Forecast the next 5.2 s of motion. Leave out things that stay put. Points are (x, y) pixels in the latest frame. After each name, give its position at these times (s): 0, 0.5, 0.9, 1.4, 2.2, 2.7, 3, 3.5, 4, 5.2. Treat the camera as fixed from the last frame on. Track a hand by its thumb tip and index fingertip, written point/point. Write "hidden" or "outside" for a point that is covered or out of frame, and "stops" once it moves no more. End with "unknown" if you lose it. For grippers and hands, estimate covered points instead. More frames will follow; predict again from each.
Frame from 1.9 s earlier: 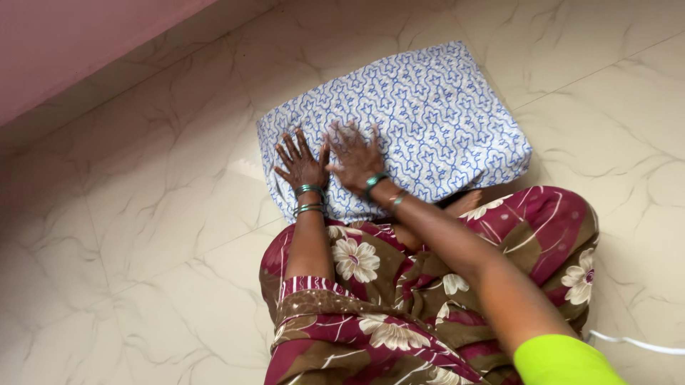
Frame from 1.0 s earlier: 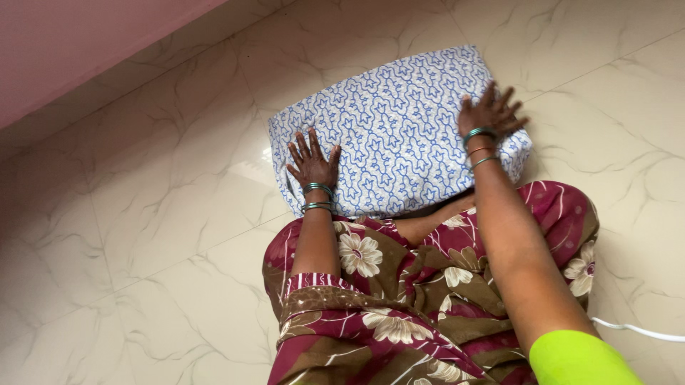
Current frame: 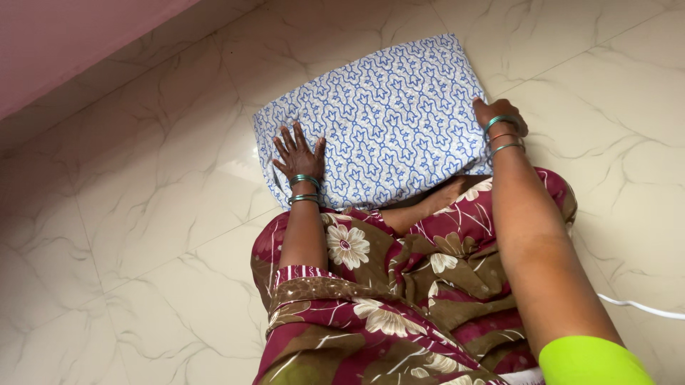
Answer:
blue and white patterned pillowcase: (377, 123) (381, 125) (387, 111) (392, 106) (379, 96) (388, 127) (385, 127) (388, 119) (395, 108) (389, 118)
left hand: (322, 138)/(293, 122) (394, 194)/(392, 152) (335, 178)/(331, 162) (385, 172)/(394, 134) (192, 126)/(187, 122) (244, 82)/(222, 64) (348, 133)/(338, 111) (361, 139)/(338, 108) (360, 142)/(338, 109) (325, 132)/(300, 119)
right hand: (471, 97)/(490, 110) (470, 115)/(489, 109) (484, 82)/(499, 57) (502, 77)/(502, 57) (582, 35)/(592, 22) (554, 34)/(549, 28) (415, 77)/(432, 56) (412, 78)/(433, 52) (350, 116)/(351, 81) (423, 105)/(449, 78)

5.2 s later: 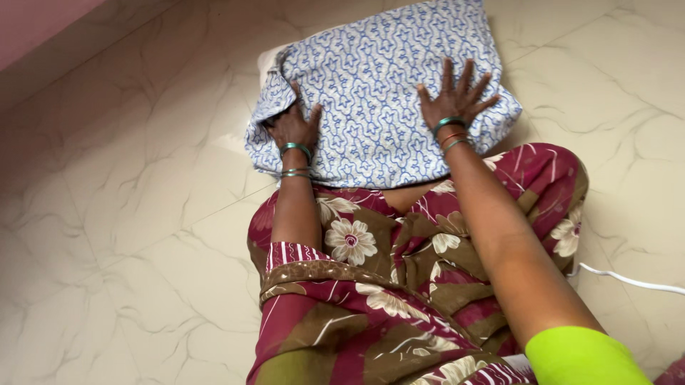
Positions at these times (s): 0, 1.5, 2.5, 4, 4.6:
blue and white patterned pillowcase: (383, 98) (339, 87) (344, 36) (314, 81) (313, 85)
white pillow: (268, 61) (268, 61) (376, 89) (436, 51) (436, 51)
left hand: (317, 111)/(292, 97) (380, 139)/(369, 117) (137, 19)/outside (324, 108)/(322, 107) (360, 95)/(358, 95)
right hand: (419, 86)/(447, 57) (343, 152)/(336, 134) (455, 69)/(484, 51) (414, 76)/(422, 66) (407, 91)/(407, 85)

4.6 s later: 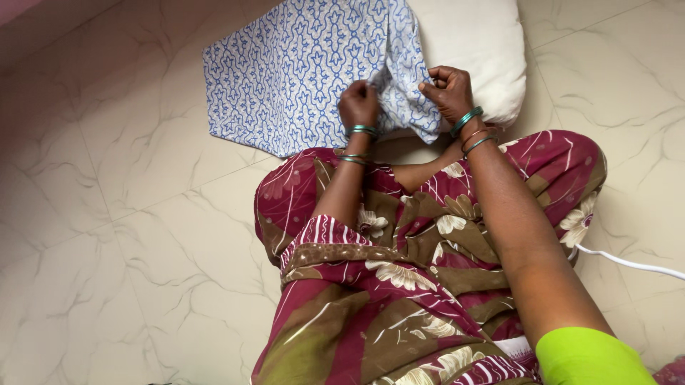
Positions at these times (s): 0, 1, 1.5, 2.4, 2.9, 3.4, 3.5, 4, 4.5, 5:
blue and white patterned pillowcase: (321, 73) (265, 103) (280, 97) (302, 74) (310, 95) (325, 108) (323, 107) (348, 96) (365, 107) (368, 81)
white pillow: (444, 48) (381, 76) (384, 80) (528, 143) (499, 195) (509, 184) (511, 177) (527, 160) (540, 188) (531, 191)
left hand: (370, 85)/(368, 85) (209, 149)/(213, 148) (215, 141)/(222, 137) (234, 2)/(245, 3) (270, 25)/(280, 27) (361, 120)/(364, 116) (346, 124)/(351, 120) (362, 147)/(357, 136) (396, 137)/(369, 108) (388, 89)/(360, 58)
right hand: (419, 85)/(420, 78) (352, 82)/(370, 9) (375, 66)/(390, 29) (529, 115)/(538, 73) (495, 150)/(473, 109) (472, 122)/(486, 103) (476, 105)/(503, 97) (525, 82)/(565, 83) (510, 124)/(546, 113) (485, 139)/(515, 118)

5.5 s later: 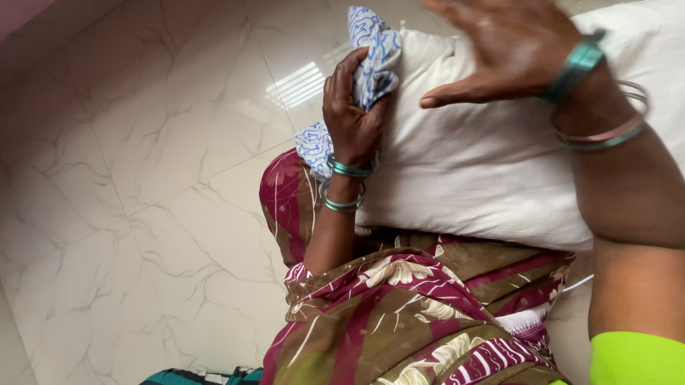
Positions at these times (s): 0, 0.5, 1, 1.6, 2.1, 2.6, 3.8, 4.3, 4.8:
blue and white patterned pillowcase: (369, 70) (328, 59) (308, 143) (359, 74) (380, 29) (387, 50) (370, 65) (353, 89) (332, 48)
white pillow: (541, 139) (524, 139) (530, 136) (512, 143) (523, 117) hidden (544, 112) (521, 116) (508, 113)
left hand: (389, 84)/(363, 52) (332, 60)/(332, 59) (386, 50)/(371, 68) (282, 126)/(277, 109) (305, 130)/(303, 118) (384, 189)/(360, 164) (378, 191)/(367, 193) (413, 182)/(390, 188) (338, 69)/(334, 37)
right hand: (432, 102)/outside (401, 129)/(405, 3) (393, 139)/(394, 20) (413, 81)/(412, 44) (488, 9)/(511, 4) unknown

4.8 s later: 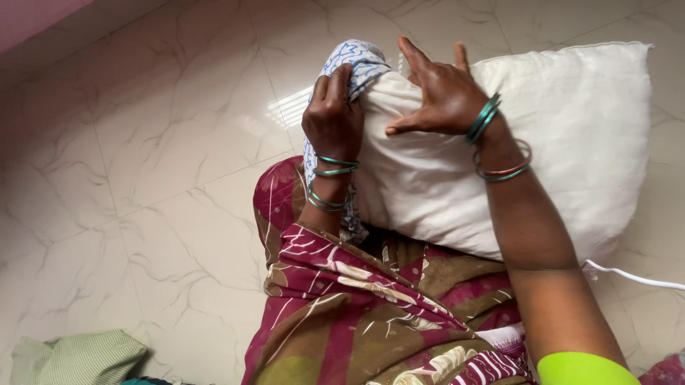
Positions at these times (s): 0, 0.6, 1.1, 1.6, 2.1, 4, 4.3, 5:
blue and white patterned pillowcase: (348, 70) (375, 124) (411, 69) (439, 105) (403, 47) (334, 90) (353, 98) (345, 99)
white pillow: (503, 144) (511, 157) (515, 150) (560, 154) (559, 111) (479, 131) (487, 143) (496, 153)
left hand: (351, 89)/(351, 60) (462, 139)/(461, 131) (316, 166)/(309, 154) (411, 213)/(408, 210) (381, 177)/(370, 166) (386, 115)/(382, 111) (422, 148)/(421, 143) (436, 60)/(430, 60)
right hand: (390, 129)/(405, 33) (426, 93)/(432, 74) (512, 24)/(510, 47) (470, 47)/(473, 56) (421, 24)/(419, 16) unknown

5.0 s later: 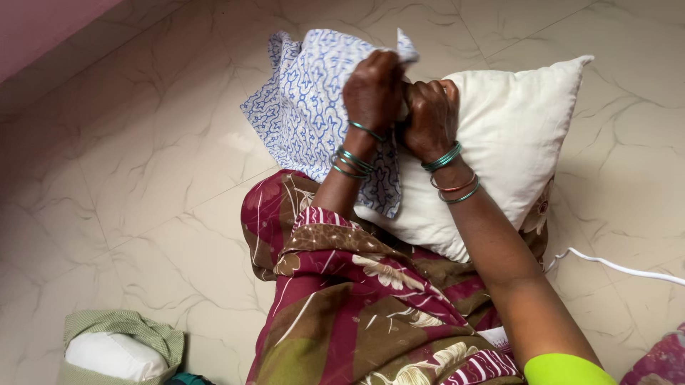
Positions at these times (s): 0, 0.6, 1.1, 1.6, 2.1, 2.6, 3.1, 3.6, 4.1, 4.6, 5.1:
blue and white patterned pillowcase: (319, 112) (382, 88) (398, 74) (399, 97) (387, 104) (366, 112) (204, 101) (272, 85) (261, 74) (255, 73) (264, 79)
white pillow: (471, 150) (462, 143) (456, 150) (460, 159) (457, 151) (450, 145) (362, 101) (364, 109) (358, 103) (355, 103) (359, 114)
left hand: (403, 66)/(397, 66) (372, 151)/(363, 143) (338, 145)/(332, 138) (373, 187)/(371, 190) (411, 203)/(390, 211) (346, 153)/(345, 151) (317, 19)/(304, 28) (327, 117)/(305, 101) (307, 58)/(309, 50) (328, 43)/(332, 39) (359, 50)/(354, 51)
right hand: (398, 105)/(403, 92) (423, 84)/(421, 75) (472, 50)/(464, 35) (468, 68)/(459, 52) (436, 78)/(430, 64) (439, 256)/(416, 186) (460, 97)/(457, 68) (426, 70)/(444, 62) (408, 88)/(441, 51) (400, 86)/(432, 42) (355, 138)/(348, 96)

